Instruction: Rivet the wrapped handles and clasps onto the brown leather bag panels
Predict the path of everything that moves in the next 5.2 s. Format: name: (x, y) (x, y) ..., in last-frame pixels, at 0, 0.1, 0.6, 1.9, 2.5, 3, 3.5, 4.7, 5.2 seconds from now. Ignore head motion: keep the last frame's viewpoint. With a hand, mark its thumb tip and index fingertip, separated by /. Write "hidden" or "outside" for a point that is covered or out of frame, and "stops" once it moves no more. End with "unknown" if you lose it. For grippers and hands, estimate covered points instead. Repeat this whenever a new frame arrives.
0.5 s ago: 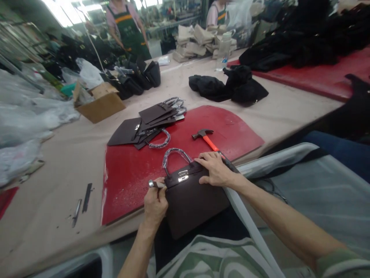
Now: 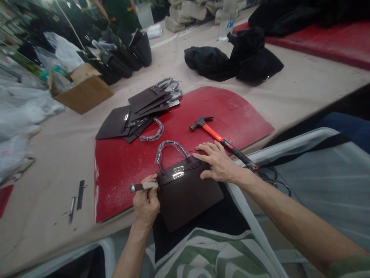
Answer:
claw hammer with orange and black handle: (222, 141) (222, 141) (222, 141) (222, 141) (222, 141) (222, 141) (222, 141) hidden (237, 147)
brown leather bag panel with wrapped handle: (187, 191) (186, 189) (183, 185) (181, 182) (182, 182) (181, 181) (188, 189) (182, 207) (182, 207)
two-pronged metal punch: (145, 186) (144, 187) (131, 184) (187, 174) (188, 180) (186, 173) (190, 165) (197, 159) (198, 159)
left hand: (154, 186)/(156, 181) (154, 185)/(156, 182) (147, 181)/(147, 178) (194, 169)/(196, 165) (195, 172)/(196, 167) (193, 168)/(197, 163) (195, 165)/(198, 161) (197, 165)/(201, 162) (197, 165)/(203, 161)

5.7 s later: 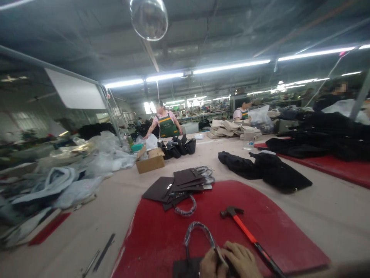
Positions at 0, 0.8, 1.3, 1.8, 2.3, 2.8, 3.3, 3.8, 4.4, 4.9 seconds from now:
brown leather bag panel with wrapped handle: (199, 270) outside outside outside outside outside outside outside outside outside
two-pronged metal punch: (221, 257) (103, 256) (99, 265) stops
flat black metal punch: (104, 252) (104, 252) (104, 252) (104, 252) (104, 252) (104, 252) (104, 252) (104, 252) (104, 252) (121, 255)
left hand: (218, 253)/(222, 248) (96, 271)/(93, 273) (181, 275)/(181, 269) (179, 267)/(178, 274) (176, 265)/(177, 269) (166, 267)/(168, 269) (165, 265)/(168, 266) (166, 264)/(168, 264) (102, 247)/(100, 252) unknown
right hand: (228, 274)/(217, 250) (215, 263)/(214, 247) (209, 261)/(206, 244) (213, 251)/(215, 256) (210, 253)/(210, 245) (198, 255)/(196, 241) (192, 277)/(192, 253) outside/(188, 250) outside/(191, 250) outside/(190, 252)

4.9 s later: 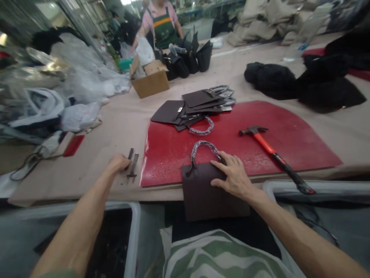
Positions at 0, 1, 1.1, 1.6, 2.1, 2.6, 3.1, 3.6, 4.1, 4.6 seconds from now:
brown leather bag panel with wrapped handle: (212, 189) (208, 180) (208, 180) (207, 180) (208, 181) (207, 183) (207, 184) (206, 183) (206, 184) (208, 186)
flat black metal punch: (147, 161) (194, 169) (196, 171) (196, 172) (196, 177) (193, 176) (195, 176) (195, 176) (196, 176) (199, 174)

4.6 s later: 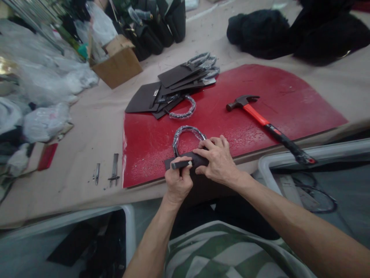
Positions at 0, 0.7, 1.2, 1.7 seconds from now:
claw hammer with orange and black handle: (266, 124) (265, 126) (265, 127) (255, 161)
brown leather bag panel with wrapped handle: (195, 175) (205, 183) stops
flat black metal punch: (181, 164) (187, 163) (190, 160) (190, 160)
right hand: (195, 169)/(193, 153) (284, 130)/(292, 125) (260, 134)/(265, 135) (250, 166)/(268, 176)

